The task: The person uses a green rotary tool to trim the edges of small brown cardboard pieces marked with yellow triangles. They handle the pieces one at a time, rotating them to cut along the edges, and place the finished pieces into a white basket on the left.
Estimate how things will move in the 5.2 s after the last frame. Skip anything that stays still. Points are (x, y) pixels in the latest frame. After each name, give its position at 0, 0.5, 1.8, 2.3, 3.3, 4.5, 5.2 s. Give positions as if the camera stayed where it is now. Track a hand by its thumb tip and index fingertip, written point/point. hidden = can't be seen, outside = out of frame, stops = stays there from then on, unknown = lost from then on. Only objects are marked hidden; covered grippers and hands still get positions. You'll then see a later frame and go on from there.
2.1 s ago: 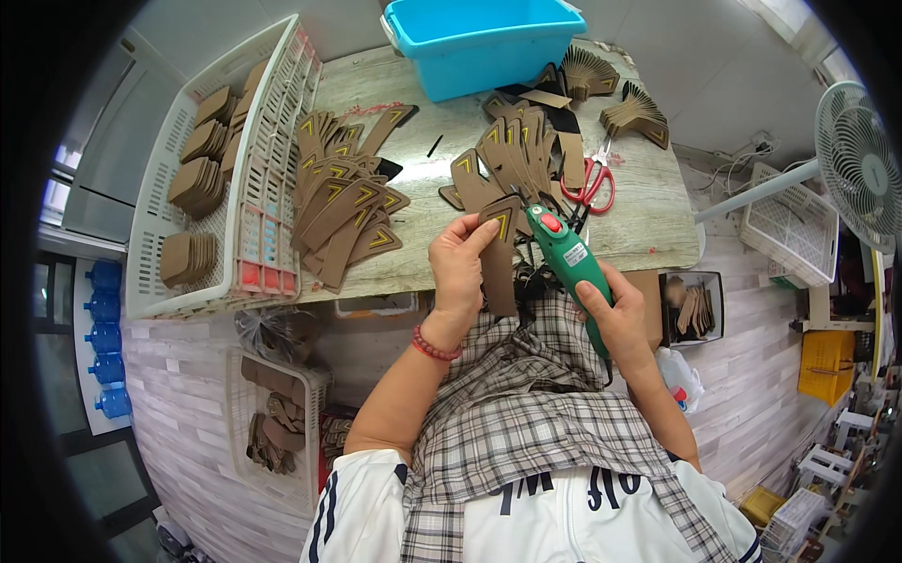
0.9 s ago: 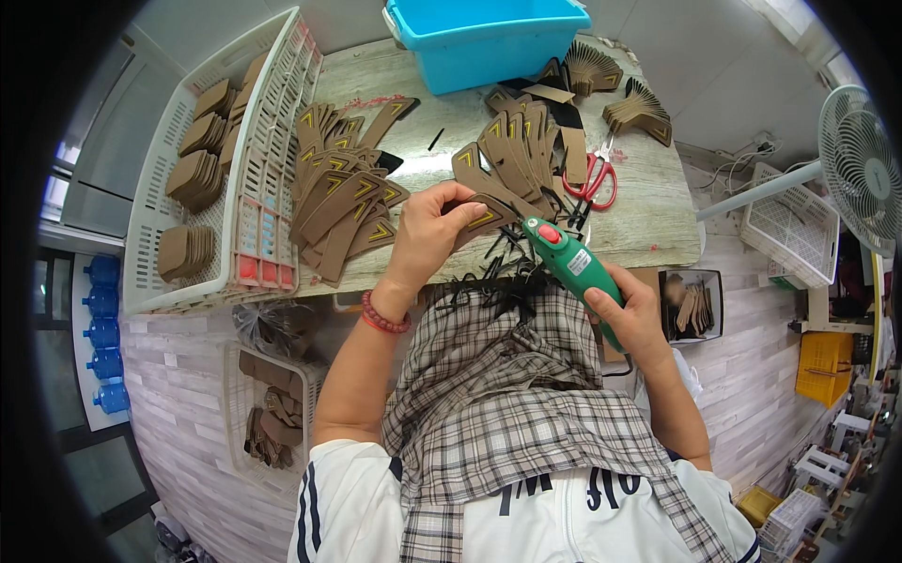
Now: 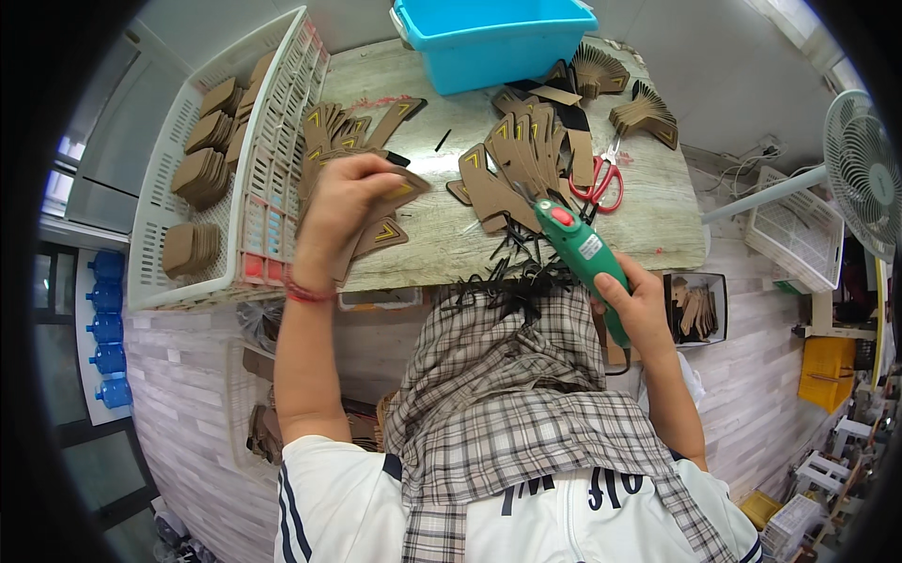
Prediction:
brown piece with yellow triangle: (389, 197) (335, 212) (335, 212) (335, 212) (335, 212) hidden hidden
brown piece with yellow triangle: (490, 186) (497, 187) (538, 209) (525, 231) (487, 209) (337, 219) (337, 219)
left hand: (395, 184)/(396, 184) (476, 173)/(459, 159) (524, 193)/(523, 192) (518, 201)/(518, 198) (489, 194)/(491, 193) (487, 185)/(461, 164) (489, 171)/(490, 167)

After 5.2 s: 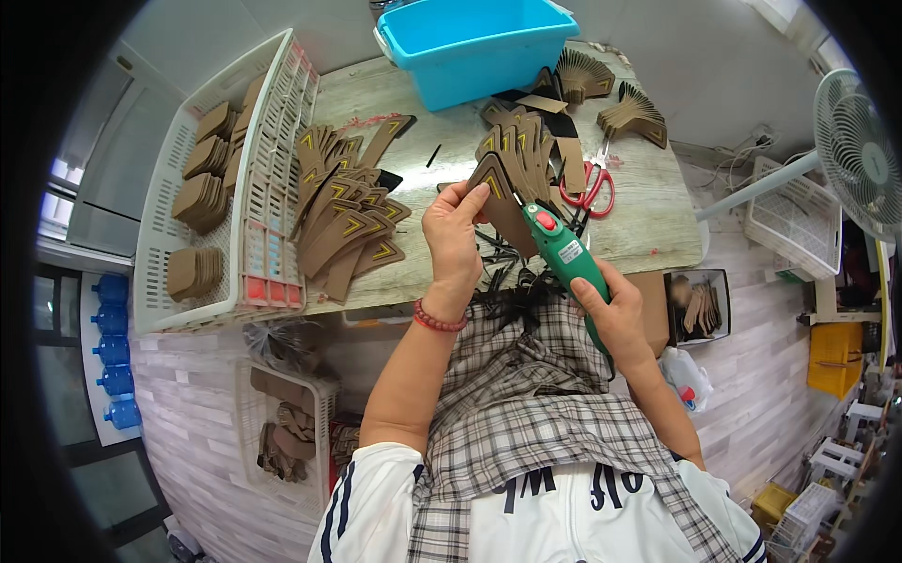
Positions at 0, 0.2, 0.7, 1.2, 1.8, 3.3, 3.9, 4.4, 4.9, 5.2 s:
green rotary cutting tool: (569, 259) (570, 262) (574, 255) (580, 258) (583, 266) (593, 259) (582, 246) (585, 254) (592, 253) (592, 256)
brown piece with yellow triangle: (503, 208) (506, 212) (527, 236) (500, 242) (482, 229) (315, 212) stops
brown piece with yellow triangle: hidden hidden hidden hidden hidden (505, 177) (513, 186) (535, 212) (532, 239) (513, 235)
left hand: (482, 185)/(482, 180) (485, 187)/(486, 183) (506, 209)/(507, 206) (502, 210)/(502, 204) (496, 207)/(496, 205) (504, 157)/(476, 144) (496, 161)/(498, 157) (519, 189)/(521, 187) (524, 209)/(528, 205) (515, 203)/(518, 201)
right hand: (574, 282)/(577, 263) (575, 286)/(578, 265) (576, 278)/(579, 257) (585, 280)/(585, 261) (589, 289)/(586, 268) (599, 279)/(595, 268) (586, 269)/(587, 257) (588, 277)/(589, 260) (595, 276)/(595, 256) (596, 280)/(595, 259)

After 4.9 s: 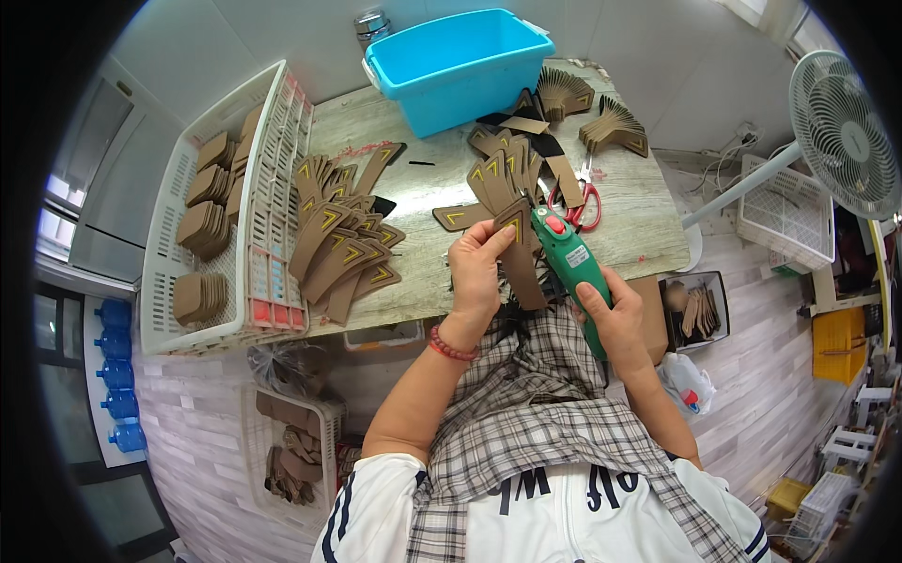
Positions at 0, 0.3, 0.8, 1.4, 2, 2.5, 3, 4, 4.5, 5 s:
green rotary cutting tool: (575, 263) (575, 267) (576, 275) (569, 281) (581, 271) (586, 268) (571, 264) (578, 264) (581, 271) (576, 279)
brown piece with yellow triangle: (517, 255) (499, 252) (478, 235) (472, 247) (379, 245) (313, 246) stops
brown piece with yellow triangle: hidden hidden hidden hidden hidden (510, 192) (514, 217) (506, 250) (486, 244) (479, 238)
left hand: (508, 227)/(512, 223) (499, 222)/(502, 219) (485, 222)/(485, 223) (486, 240)/(486, 238) (374, 196)/(358, 173) (502, 177)/(487, 164) (497, 194)/(496, 188) (506, 220)/(508, 214) (500, 217)/(504, 215) (495, 230)/(495, 226)
right hand: (579, 285)/(579, 266) (580, 288)/(579, 269) (585, 298)/(583, 278) (580, 304)/(578, 281) (589, 292)/(584, 280) (593, 286)/(588, 279) (576, 284)/(575, 270) (584, 282)/(582, 268) (587, 290)/(584, 278) (587, 302)/(584, 282)

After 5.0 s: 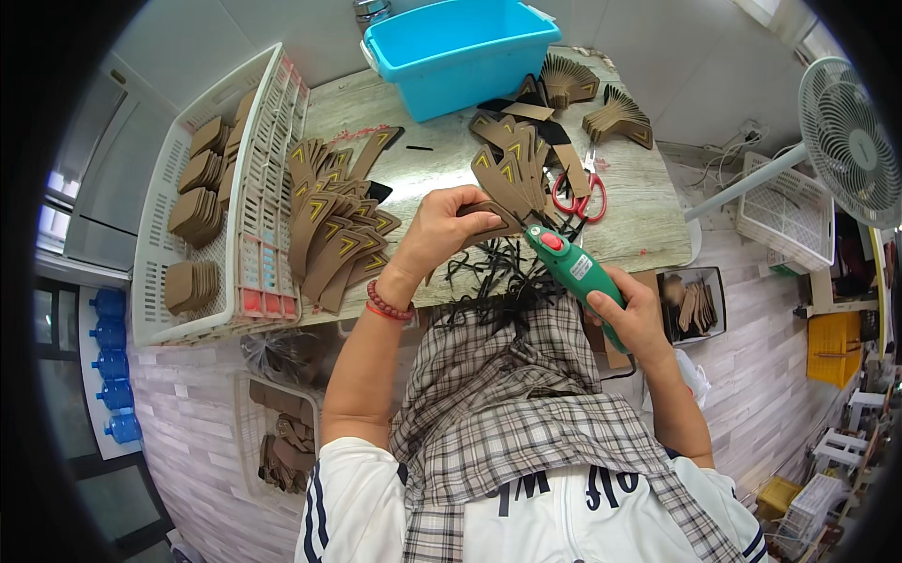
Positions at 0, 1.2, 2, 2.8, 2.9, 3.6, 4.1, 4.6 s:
green rotary cutting tool: (578, 272) (585, 265) (561, 256) (565, 258) (566, 254) (575, 253) (575, 258) (572, 266)
brown piece with yellow triangle: (479, 227) (303, 237) stops
brown piece with yellow triangle: hidden (503, 189) (493, 205) (513, 225) (517, 232) (492, 238) (481, 236) (468, 222)
left hand: (495, 219)/(495, 215) (496, 174)/(468, 157) (479, 189)/(477, 183) (497, 204)/(497, 207) (503, 209)/(503, 211) (491, 207)/(494, 205) (488, 201)/(493, 201) (478, 206)/(478, 206)
right hand: (588, 296)/(586, 275) (593, 284)/(589, 273) (566, 278)/(570, 262) (569, 278)/(571, 261) (570, 276)/(571, 259) (579, 275)/(577, 259) (581, 278)/(579, 263) (580, 289)/(579, 269)

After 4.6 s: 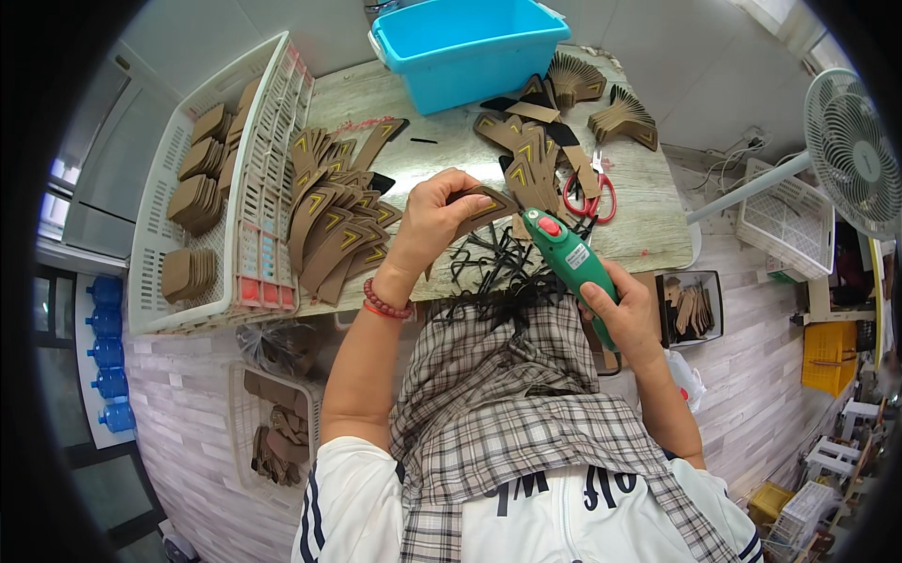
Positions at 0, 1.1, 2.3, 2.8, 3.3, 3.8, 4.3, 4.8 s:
green rotary cutting tool: (575, 263) (593, 263) (578, 254) (582, 258) (584, 263) (578, 268) (562, 261) (599, 259)
brown piece with yellow triangle: hidden (532, 203) (535, 234) (509, 239) (491, 232) (476, 220) (471, 234) hidden
left hand: (483, 200)/(483, 200) (522, 186)/(499, 173) (523, 209)/(525, 207) (508, 207)/(512, 202) (501, 205)/(507, 205) (490, 207)/(490, 207) (480, 227)/(480, 227) (492, 163)/(471, 151)
right hand: (582, 287)/(581, 267) (597, 282)/(594, 274) (581, 276)/(582, 259) (585, 280)/(584, 263) (587, 284)/(586, 265) (589, 292)/(589, 269) (573, 286)/(573, 262) (608, 278)/(601, 267)

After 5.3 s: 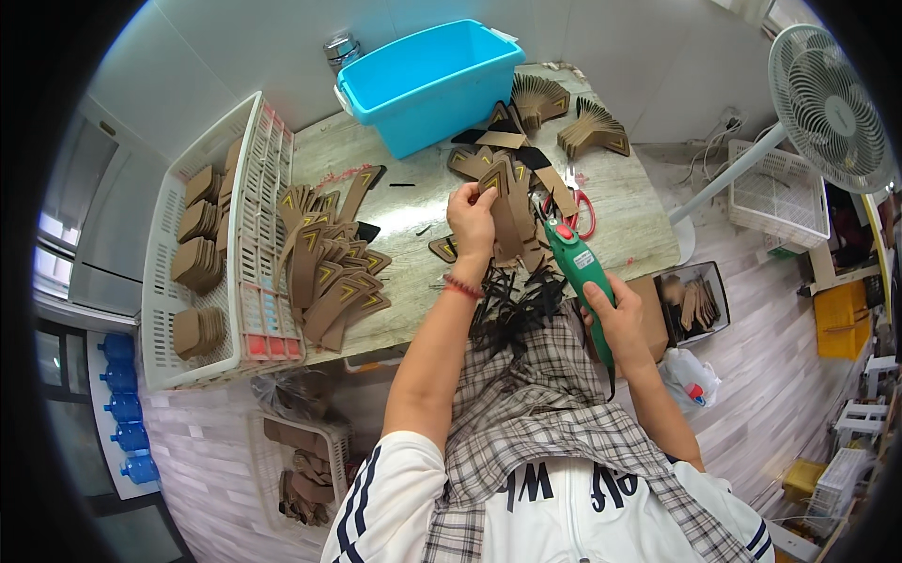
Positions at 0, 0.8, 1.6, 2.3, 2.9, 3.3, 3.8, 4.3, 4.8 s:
green rotary cutting tool: (582, 267) (572, 266) (578, 272) (574, 285) (554, 281) (581, 280) (586, 272) (560, 274) (567, 267)
brown piece with yellow triangle: (503, 211) (529, 246) (497, 258) (470, 248) (467, 269) hidden hidden hidden hidden
brown piece with yellow triangle: hidden hidden hidden (511, 198) (511, 198) (511, 198) (515, 199) (504, 231) (523, 255)
left hand: (489, 189)/(487, 188) (513, 226)/(516, 224) (494, 230)/(499, 225) (479, 234)/(479, 233) (474, 256)/(473, 255) (371, 196)/(355, 180) (503, 183)/(492, 169) (487, 207)/(489, 206) (512, 233)/(515, 230)
right hand: (585, 288)/(583, 278) (575, 286)/(574, 271) (583, 295)/(581, 276) (584, 308)/(584, 286) (570, 306)/(568, 284) (590, 302)/(588, 289) (591, 291)/(588, 283) (568, 294)/(568, 279) (572, 290)/(572, 273)

